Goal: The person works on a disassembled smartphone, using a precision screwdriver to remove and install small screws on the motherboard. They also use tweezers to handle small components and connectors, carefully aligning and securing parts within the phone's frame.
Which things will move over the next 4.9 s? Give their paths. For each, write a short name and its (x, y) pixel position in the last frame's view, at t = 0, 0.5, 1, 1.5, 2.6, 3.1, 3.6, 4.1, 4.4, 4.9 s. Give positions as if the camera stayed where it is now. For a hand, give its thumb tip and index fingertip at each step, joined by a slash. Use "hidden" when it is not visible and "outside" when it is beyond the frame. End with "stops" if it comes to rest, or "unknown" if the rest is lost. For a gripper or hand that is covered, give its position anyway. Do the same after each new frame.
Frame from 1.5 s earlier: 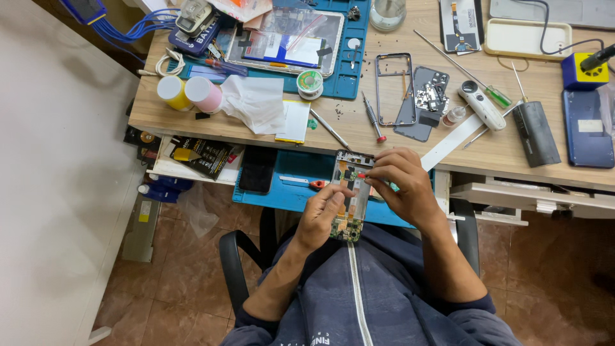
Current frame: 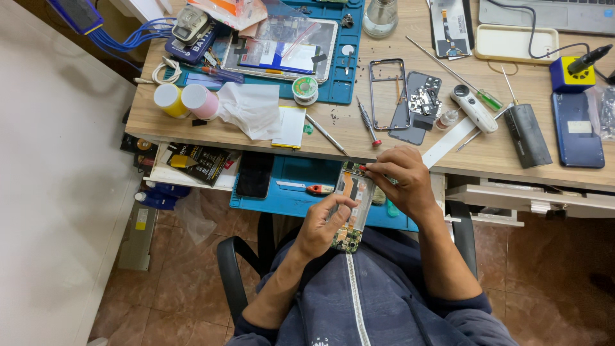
opened smartphone chassis with orange flex cable: (352, 207) (354, 207) (354, 208) (352, 216) (362, 118) (363, 116) (361, 115) (358, 117) stops
small circuit board with red tab: (358, 168) (360, 169) (358, 169) (355, 178) (362, 83) (362, 87) (362, 83) (360, 87) stops
left hand: (348, 208)/(359, 206) (352, 209)/(360, 205) (353, 209)/(361, 206) (337, 196)/(332, 168) (353, 68)/(363, 70) (351, 73)/(360, 71) (349, 74)/(358, 72) (346, 76)/(357, 74) stops
right hand: (369, 167)/(367, 168) (369, 171)/(369, 167) (369, 171)/(363, 167) (365, 181)/(360, 170) (369, 82)/(367, 76) (370, 88)/(368, 80) (370, 85)/(370, 76) (367, 88)/(368, 84) (366, 90)/(369, 85) (366, 93)/(364, 91)

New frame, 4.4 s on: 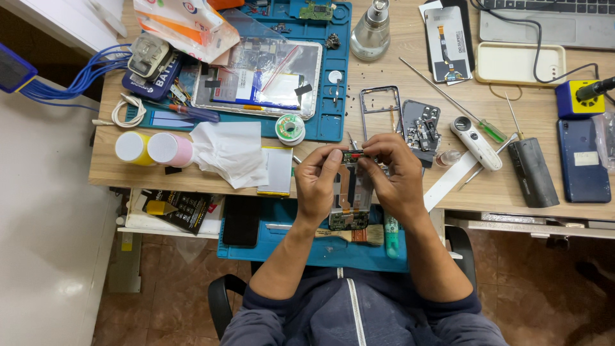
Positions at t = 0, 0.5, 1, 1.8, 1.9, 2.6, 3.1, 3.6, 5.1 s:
opened smartphone chassis with orange flex cable: (351, 190) (349, 194) (348, 196) (348, 197) (348, 198) (351, 202) (354, 203) (358, 207) (360, 209)
left hand: (337, 149)/(349, 143) (338, 150)/(351, 145) (338, 153)/(351, 147) (340, 155)/(351, 152) (338, 153)/(351, 151) (340, 155)/(352, 155) (342, 158)/(354, 153) (343, 158)/(353, 153) (354, 204)/(358, 193)
right hand: (360, 155)/(363, 150) (360, 159)/(357, 157) (361, 161)/(360, 159) (359, 161)/(361, 160) (362, 160)/(356, 162) (362, 164)/(366, 157) (367, 165)/(367, 157) (366, 165)/(364, 160) (371, 202)/(379, 186)

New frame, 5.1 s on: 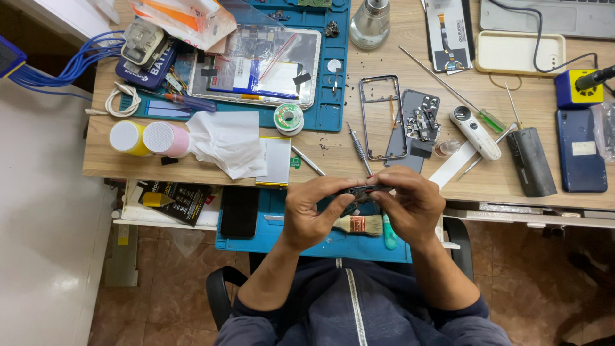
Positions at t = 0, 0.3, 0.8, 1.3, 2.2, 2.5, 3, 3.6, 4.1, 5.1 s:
opened smartphone chassis with orange flex cable: (359, 197) (359, 203) (355, 211) (354, 222) (358, 232) (355, 236) (357, 236) (360, 237) (359, 235) (306, 225)
small circuit board with red tab: hidden hidden hidden (356, 185) (357, 188) (355, 192) (358, 193) (357, 194) (359, 191) (301, 182)
left hand: (354, 192)/(358, 181) (355, 201)/(360, 189) (351, 193)/(353, 184) (349, 179)/(354, 173) (348, 186)/(355, 178) (347, 187)/(353, 182) (347, 190)/(352, 185) (346, 191)/(351, 192) (340, 195)/(353, 191) (301, 214)/(300, 201)
right hand: (371, 191)/(379, 175) (368, 200)/(376, 187) (370, 193)/(371, 184) (364, 183)/(367, 177) (365, 188)/(368, 183) (364, 189)/(365, 185) (384, 183)/(365, 182) (365, 193)/(361, 190) (367, 191)/(364, 189) (373, 167)/(376, 158)

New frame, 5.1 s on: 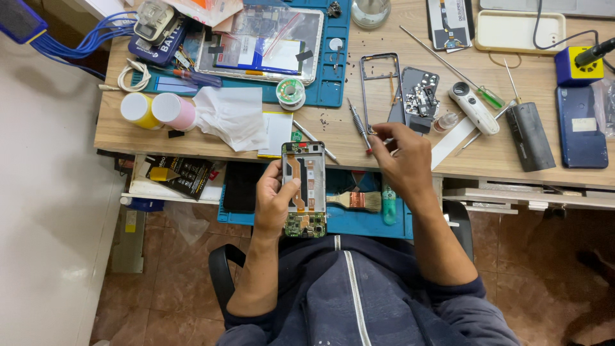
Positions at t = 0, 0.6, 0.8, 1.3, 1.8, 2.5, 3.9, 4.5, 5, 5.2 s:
opened smartphone chassis with orange flex cable: (304, 189) (289, 192) stops
small circuit board with red tab: (300, 147) (283, 152) stops
left hand: (300, 178)/(299, 166) (285, 182)/(283, 170) stops
right hand: (371, 135)/(374, 127) (347, 138)/(335, 126) (348, 128)/(330, 116) (339, 126)/(324, 123) (338, 129)/(323, 126) (345, 126)/(329, 123) (326, 123)/(315, 114) (336, 116)/(323, 113) (348, 113)/(334, 112) (338, 118)/(326, 116)

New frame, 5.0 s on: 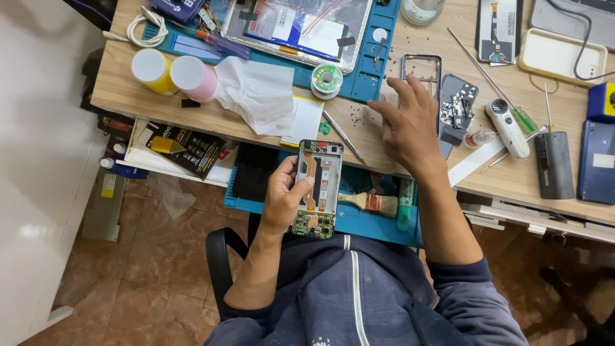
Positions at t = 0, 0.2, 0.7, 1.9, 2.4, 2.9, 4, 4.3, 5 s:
precision screwdriver with red cap: (391, 118) (391, 118) (391, 118) (391, 118) (391, 118) (391, 118) (391, 118) (395, 127) (395, 136)
right hand: (386, 112)/(371, 108) (375, 115)/(362, 111) (383, 126)/(367, 121) (382, 127)/(366, 119) (383, 123)/(365, 115) (379, 123)/(368, 120) (402, 114)/(404, 107) (384, 122)/(391, 107) (396, 124)/(386, 117)

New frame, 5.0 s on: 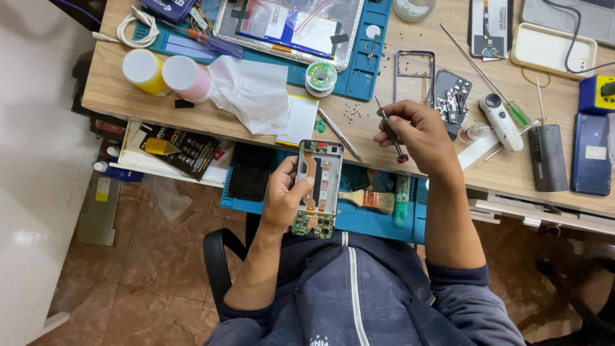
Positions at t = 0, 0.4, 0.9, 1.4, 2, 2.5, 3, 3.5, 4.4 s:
opened smartphone chassis with orange flex cable: (317, 188) (318, 189) (343, 187) (360, 189) (358, 188) (359, 190) (358, 189) (355, 191) (353, 211)
small circuit board with red tab: (319, 147) (320, 148) (348, 147) (368, 147) (363, 146) (366, 146) (366, 147) (359, 149) (358, 171)
precision screwdriver with red cap: (391, 132) (397, 137) (380, 166) (383, 181) (398, 180) (401, 194) (400, 195) (412, 185) (422, 171)
left hand: (315, 178)/(316, 164) (315, 178)/(316, 166) (337, 170)/(336, 146) (355, 168)/(361, 169) (360, 176)/(361, 175) (365, 180)/(364, 181) (364, 183)/(363, 182) (351, 180)/(332, 131) (349, 169)/(353, 158)
right hand: (392, 120)/(381, 114) (397, 109)/(385, 103) (376, 170)/(370, 152) (371, 180)/(367, 171) (387, 181)/(387, 171) (399, 194)/(391, 192) (395, 193)/(387, 189) (412, 192)/(410, 175) (424, 173)/(433, 166)

